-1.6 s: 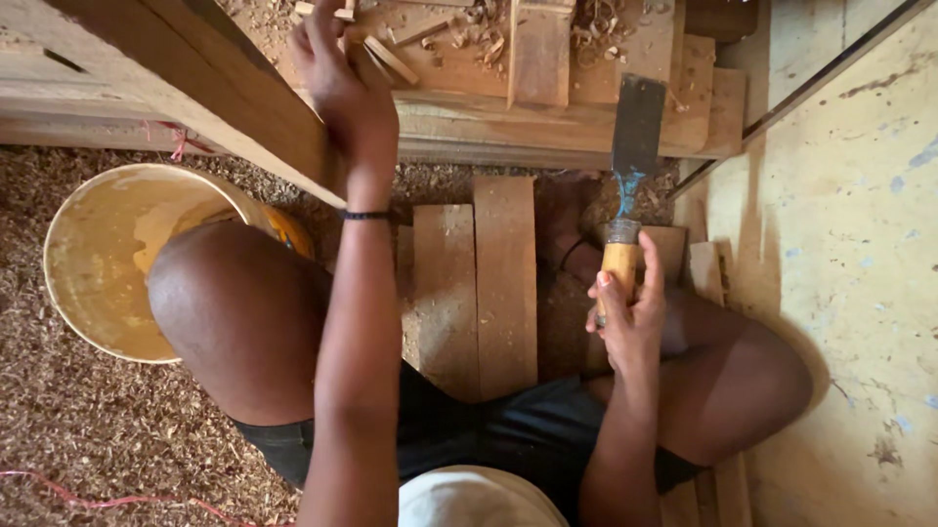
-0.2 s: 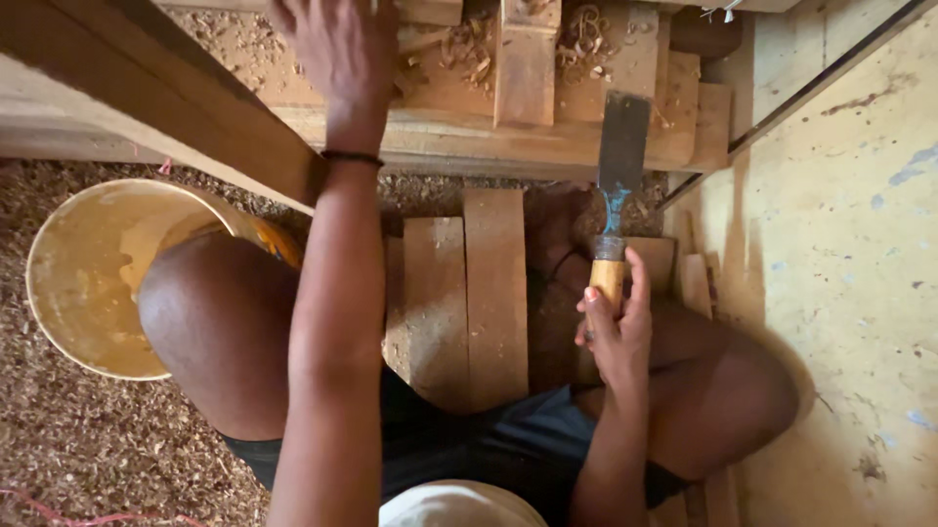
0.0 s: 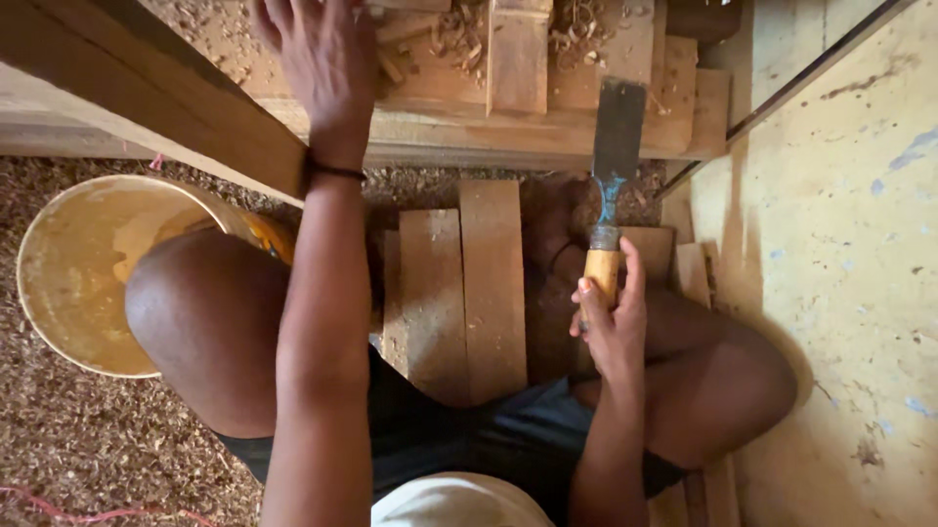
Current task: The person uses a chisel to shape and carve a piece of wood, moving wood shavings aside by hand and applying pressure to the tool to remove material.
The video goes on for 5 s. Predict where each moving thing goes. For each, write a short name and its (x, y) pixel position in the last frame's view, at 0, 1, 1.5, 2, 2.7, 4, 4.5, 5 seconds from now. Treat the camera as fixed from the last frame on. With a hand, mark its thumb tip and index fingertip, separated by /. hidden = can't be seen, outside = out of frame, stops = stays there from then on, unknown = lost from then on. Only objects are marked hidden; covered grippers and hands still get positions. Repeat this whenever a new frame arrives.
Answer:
small thin wood strip: (387, 63) (387, 63) (347, 33) (413, 32) (511, 31) (533, 56) stops
left hand: (357, 10)/outside (411, 76)/outside (362, 50)/(318, 36) (429, 58)/(417, 66) (536, 23)/(496, 42) (537, 104)/(517, 52) (536, 101)/(524, 56) (525, 97)/(517, 71)
right hand: (581, 282)/(619, 242) (588, 280)/(628, 236) (574, 278)/(616, 234) (570, 283)/(612, 238) (579, 285)/(622, 240) (586, 299)/(632, 256) stops

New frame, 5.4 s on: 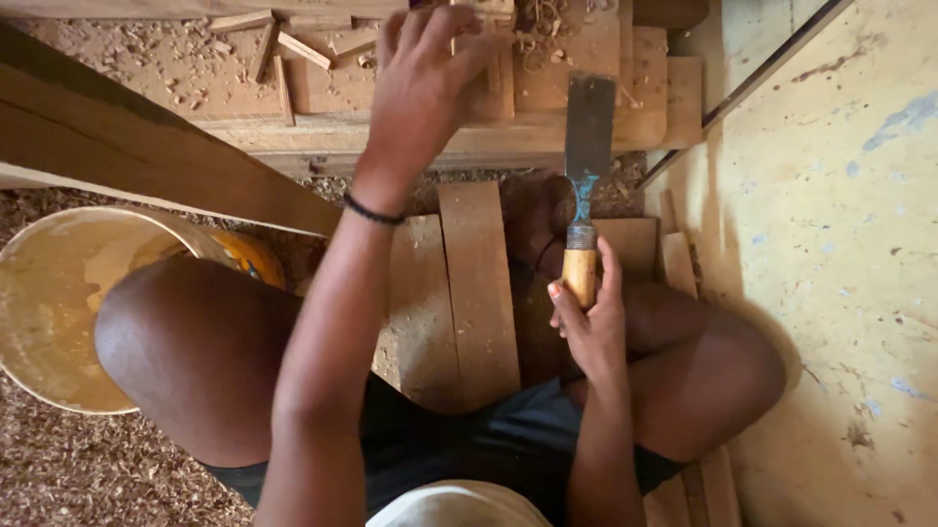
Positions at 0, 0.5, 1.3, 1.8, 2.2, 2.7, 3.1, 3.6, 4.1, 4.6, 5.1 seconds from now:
wide chisel with wooden handle: (583, 196) (580, 195) (578, 195) (583, 198) (556, 239) (541, 224) (541, 224) (529, 225) (512, 170) (521, 165) (572, 227)
left hand: (471, 64)/(497, 47) (484, 66)/(486, 62) (483, 22)/(456, 43) (496, 43)/(463, 6) (639, 251)/(597, 228) (622, 224)/(574, 214) (624, 218)/(569, 211) (613, 227)/(565, 202) (591, 163)/(572, 135) (599, 172)/(548, 156) (653, 232)/(600, 214)
right hand: (554, 288)/(599, 242) (549, 287)/(594, 239) (545, 286)/(592, 239) (580, 282)/(618, 238) (590, 325)/(594, 277) (579, 309)/(580, 265) (576, 309)/(577, 263) (538, 318)/(558, 263) (513, 257)/(539, 201) (540, 248)/(560, 199) (594, 315)/(610, 261)

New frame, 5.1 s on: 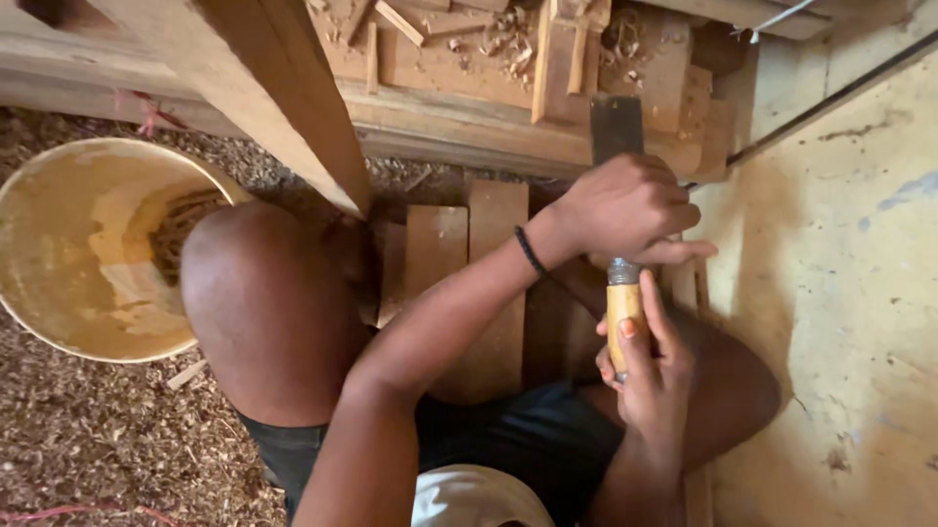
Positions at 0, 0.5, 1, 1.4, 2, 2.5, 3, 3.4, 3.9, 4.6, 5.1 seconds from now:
wide chisel with wooden handle: (621, 236) (611, 238) (610, 233) (598, 230) (592, 192) (596, 172) (628, 242) (622, 243) (619, 237) (615, 233) (611, 225)
left hand: (708, 250)/(652, 227) (696, 248)/(640, 237) (694, 236)/(642, 227) (687, 232)/(634, 224) (674, 185)/(628, 180) (682, 182)/(643, 165) (718, 244)/(668, 235) (713, 242)/(660, 235) (711, 237)/(656, 230) (707, 230)/(652, 226) (703, 207)/(650, 206)
right hand: (630, 321)/(646, 273) (641, 321)/(637, 279) (635, 314)/(633, 273) (611, 316)/(619, 272) (595, 275)/(607, 232) (607, 256)/(618, 215) (646, 327)/(652, 281) (648, 327)/(647, 280) (648, 321)/(647, 276) (634, 320)/(642, 273) (614, 322)/(636, 266)

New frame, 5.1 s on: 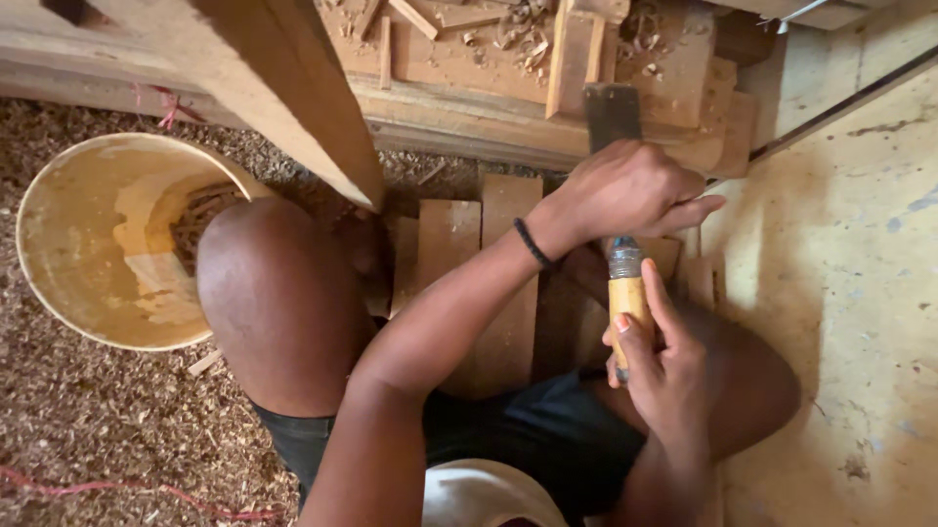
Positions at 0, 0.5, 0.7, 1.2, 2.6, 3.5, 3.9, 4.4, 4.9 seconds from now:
wide chisel with wooden handle: (621, 224) (612, 213) (613, 193) (604, 163) (637, 211) (629, 238) (623, 235) (609, 195) (610, 166)
left hand: (717, 207)/(662, 204) (704, 203)/(655, 200) (702, 181)/(663, 178) (692, 154)/(660, 140) (603, 106)/(603, 45) (722, 260)/(665, 235) (714, 239)/(660, 226) (690, 184)/(647, 181) (688, 162)/(669, 149)
right hand: (622, 322)/(646, 265) (606, 309)/(631, 255) (604, 286)/(630, 233) (594, 243)/(621, 192) (619, 293)/(651, 254) (652, 327)/(654, 282) (643, 323)/(646, 279) (610, 280)/(626, 234) (618, 251)/(633, 207)

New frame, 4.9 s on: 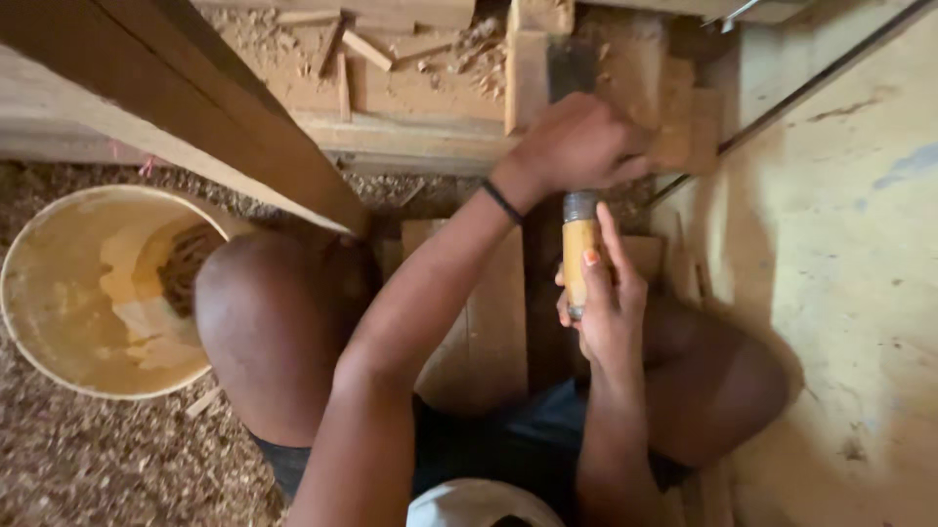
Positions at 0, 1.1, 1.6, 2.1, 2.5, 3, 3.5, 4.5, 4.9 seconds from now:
wide chisel with wooden handle: (577, 173) (615, 234) (620, 243) (609, 230) (601, 228) (591, 222) (588, 203) (626, 199) (631, 229)
left hand: (652, 162)/(633, 151) (703, 217)/(652, 220) (705, 229)/(661, 227) (695, 207)/(651, 204) (688, 202)/(645, 200) (673, 186)/(644, 185) (663, 164)/(638, 161) (710, 193)/(652, 187) (716, 223)/(658, 219)
right hand: (593, 256)/(605, 211) (655, 314)/(650, 269) (657, 320)/(650, 274) (648, 311)/(642, 265) (635, 311)/(633, 263) (609, 305)/(617, 255) (605, 284)/(613, 235) (644, 291)/(655, 240) (671, 313)/(664, 265)

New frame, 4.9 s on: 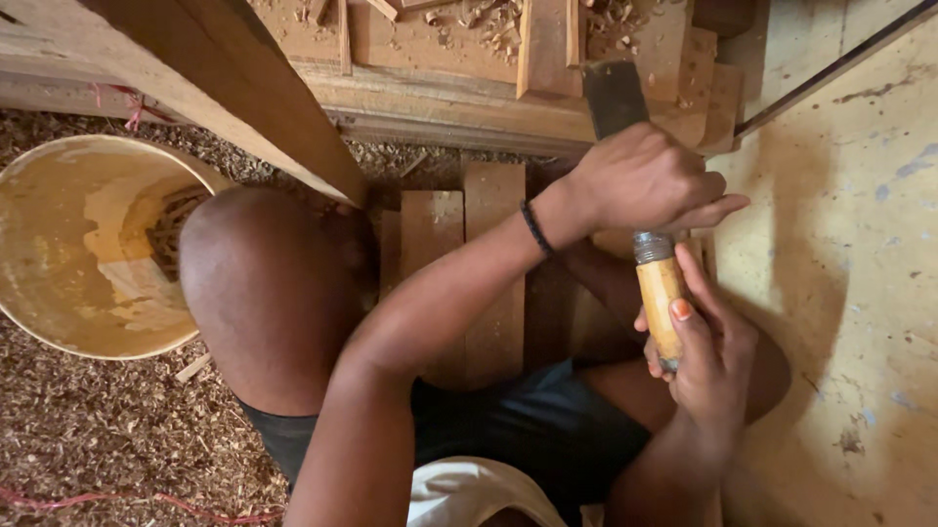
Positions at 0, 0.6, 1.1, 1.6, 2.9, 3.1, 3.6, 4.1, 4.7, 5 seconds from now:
wide chisel with wooden handle: (645, 211) (634, 210) (624, 207) (609, 200) (592, 145) (623, 154) (590, 177) (588, 141) (616, 159) (618, 159)
small thin wood strip: (573, 31) (573, 31) (573, 31) (573, 31) (573, 31) (573, 31) (573, 31) (576, 23) (579, 13) (569, 21)
left hand: (737, 207)/(675, 201) (725, 196)/(664, 193) (711, 182)/(662, 186) (694, 183)/(645, 187) (669, 144)/(641, 130) (718, 161)/(661, 151) (669, 162)/(625, 159) (663, 125)/(648, 107) (587, 80)/(573, 25) (569, 78)/(566, 40)
right hand: (681, 300)/(676, 250) (660, 301)/(667, 249) (646, 295)/(654, 246) (620, 291)/(631, 243) (599, 230)/(615, 185) (634, 247)/(643, 203) (601, 261)/(611, 216) (611, 220)/(614, 182) (614, 236)/(631, 202) (613, 237)/(633, 203)

